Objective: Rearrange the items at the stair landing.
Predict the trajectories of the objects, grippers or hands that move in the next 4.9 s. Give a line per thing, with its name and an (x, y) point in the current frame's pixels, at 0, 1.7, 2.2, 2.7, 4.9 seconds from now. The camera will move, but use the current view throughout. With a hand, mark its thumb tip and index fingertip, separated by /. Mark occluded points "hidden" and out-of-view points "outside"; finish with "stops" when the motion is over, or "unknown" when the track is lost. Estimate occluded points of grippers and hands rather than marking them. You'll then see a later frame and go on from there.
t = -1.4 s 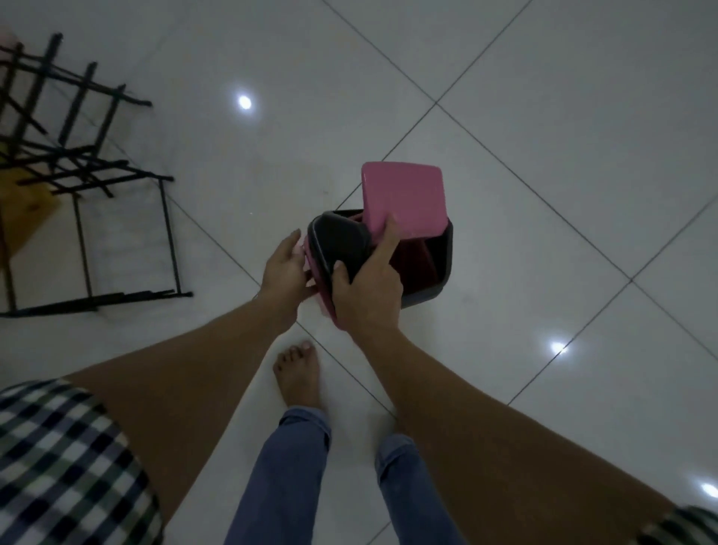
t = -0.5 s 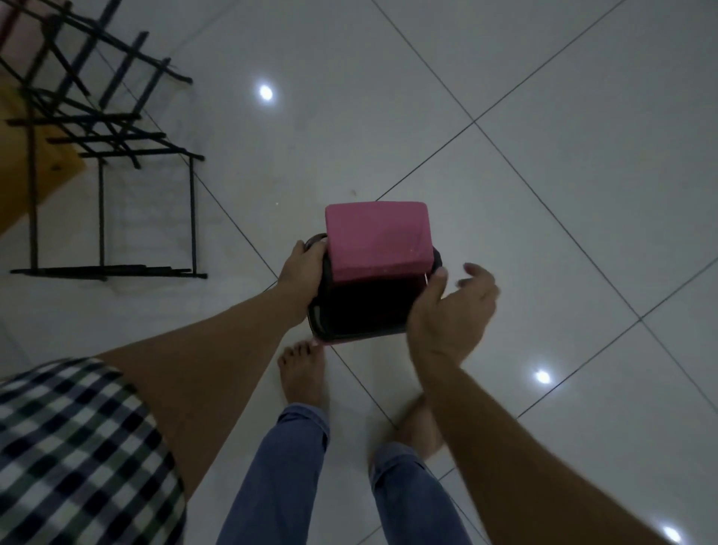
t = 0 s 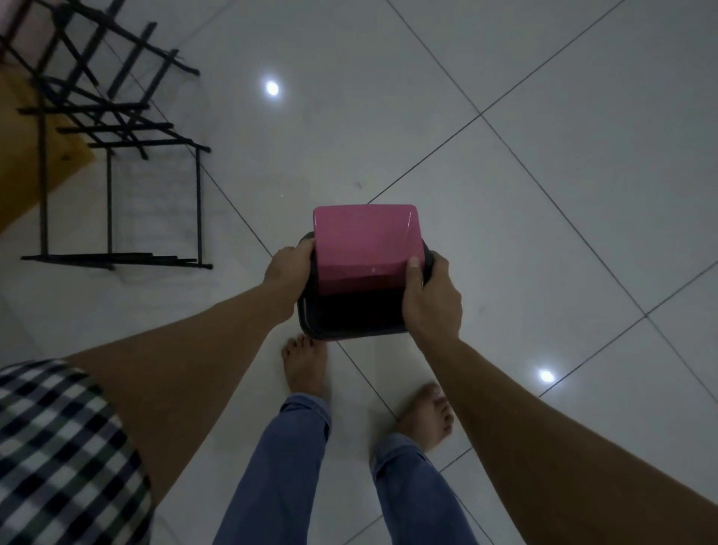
small pink swing-lid bin with black rim: (365, 273) (343, 289) (344, 290) (287, 283) outside
right hand: (415, 256)/(426, 251) (369, 257)/(401, 270) (369, 258)/(399, 271) (311, 236)/(350, 250) outside

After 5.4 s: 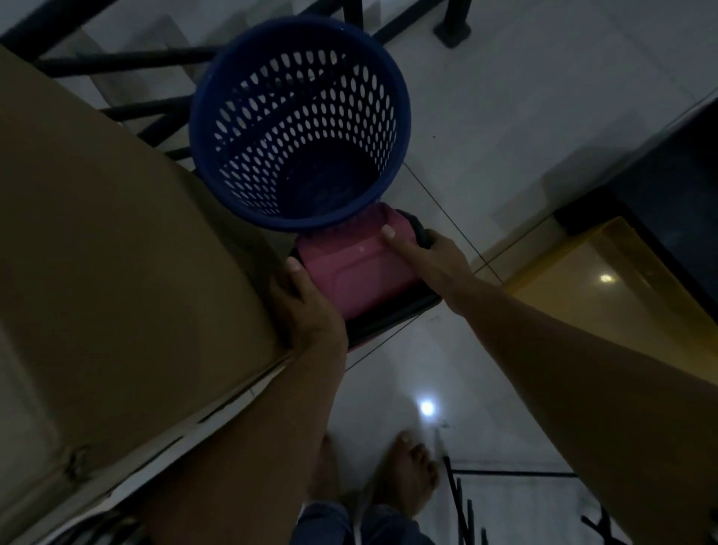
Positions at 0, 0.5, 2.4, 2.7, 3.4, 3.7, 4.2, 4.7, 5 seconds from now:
small pink swing-lid bin with black rim: (361, 273) (368, 266) (353, 276) (344, 281) (366, 268) (377, 266) (341, 288) (361, 288) (363, 286)
left hand: (287, 260)/(279, 274) (333, 270)/(277, 266) unknown
right hand: (384, 228)/(403, 238) (388, 230)/(411, 230) (395, 261)/(413, 239) (386, 272)/(404, 248) (409, 291)/(431, 254) (425, 288)/(436, 253) (399, 294)/(408, 249) (426, 280)/(427, 254) (432, 276)/(433, 251)

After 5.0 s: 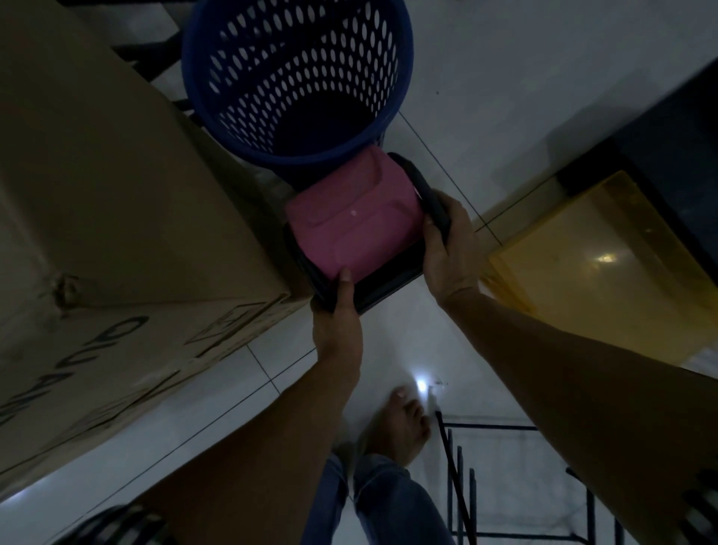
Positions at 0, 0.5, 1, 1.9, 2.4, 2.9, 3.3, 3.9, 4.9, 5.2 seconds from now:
small pink swing-lid bin with black rim: (361, 227) (349, 217) (348, 209) (388, 200) (370, 226) (369, 231) (374, 239) stops
left hand: (346, 270)/(330, 286) (350, 272)/(334, 290) (338, 284)/(337, 288) (364, 267)/(344, 280) (372, 273)/(347, 291) (380, 284)/(326, 283) (391, 350)/(316, 321) unknown
right hand: (431, 216)/(434, 193) (410, 216)/(427, 188) (419, 222)/(427, 198) (447, 232)/(457, 207) (411, 230)/(445, 185) (411, 204)/(452, 185) (532, 297)/(602, 270) unknown

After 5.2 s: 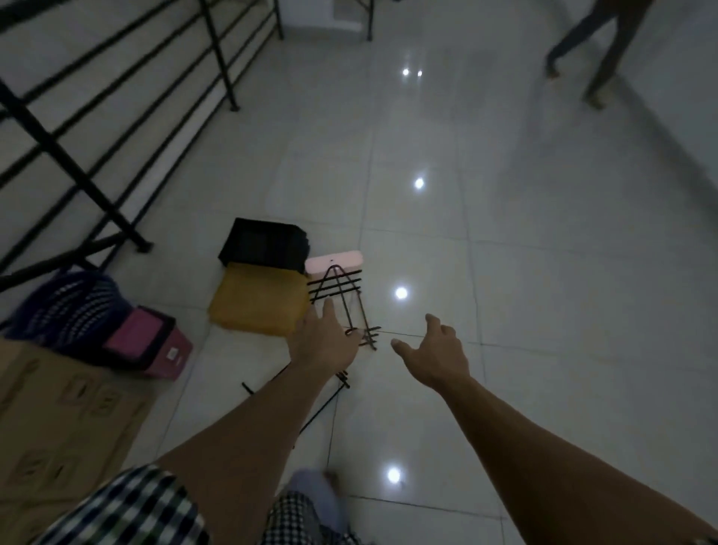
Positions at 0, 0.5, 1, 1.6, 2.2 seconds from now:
left hand: (361, 325)/(325, 295) (390, 245)/(354, 234) (378, 178)/(344, 182) (327, 168)/(303, 182) (279, 181)/(263, 198)
right hand: (392, 339)/(430, 315) (395, 248)/(417, 230) (396, 176)/(398, 161) (337, 159)/(330, 151) (280, 171)/(274, 170)

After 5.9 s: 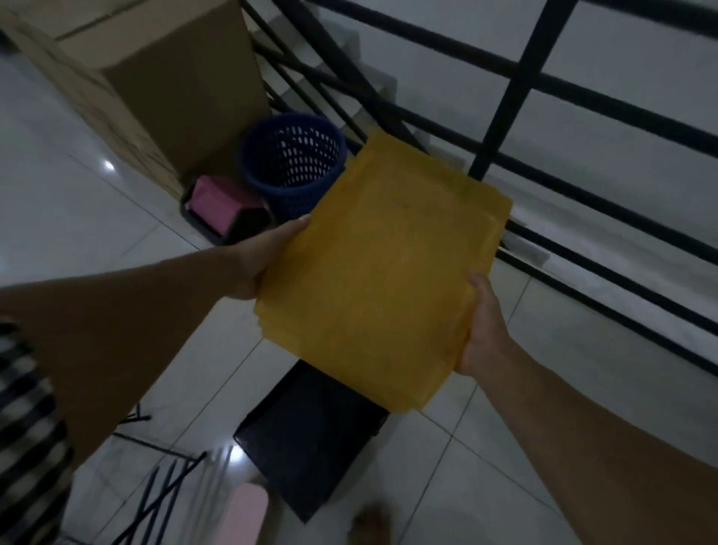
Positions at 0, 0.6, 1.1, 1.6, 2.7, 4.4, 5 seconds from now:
yellow plastic tray stack: hidden (401, 248) (374, 272) (368, 268) (358, 247) stops
black plastic tray stack: (309, 436) (309, 436) (309, 436) (309, 436) (309, 436) (341, 397) (368, 328)

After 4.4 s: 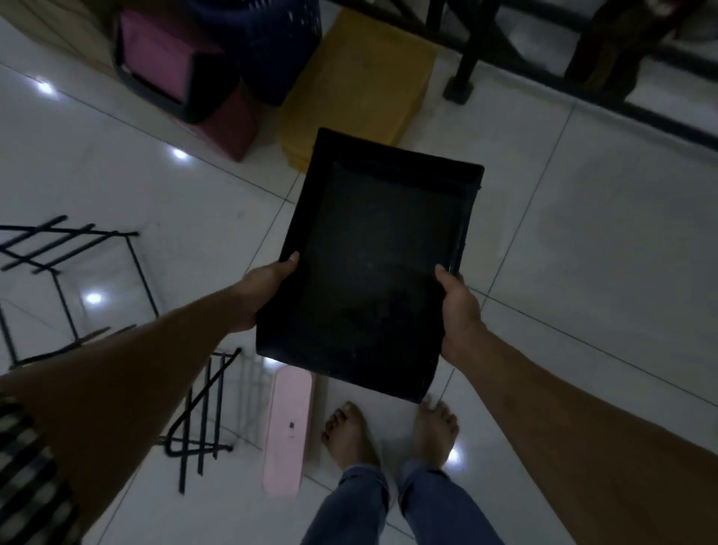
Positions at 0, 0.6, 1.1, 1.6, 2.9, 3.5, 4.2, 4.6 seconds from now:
black plastic tray stack: (370, 264) (399, 157) (388, 74) (360, 75) (361, 68) (358, 54) (341, 87) (341, 87)
left hand: (277, 262)/(287, 284) (297, 85)/(306, 140) outside/(311, 29) (300, 26)/(296, 51) (303, 25)/(292, 52) (304, 37)/(275, 36) outside unknown
right hand: (431, 269)/(429, 265) (525, 136)/(496, 151) (461, 56)/(438, 84) (412, 57)/(405, 74) (413, 58)/(414, 72) (399, 31)/(438, 47) outside unknown

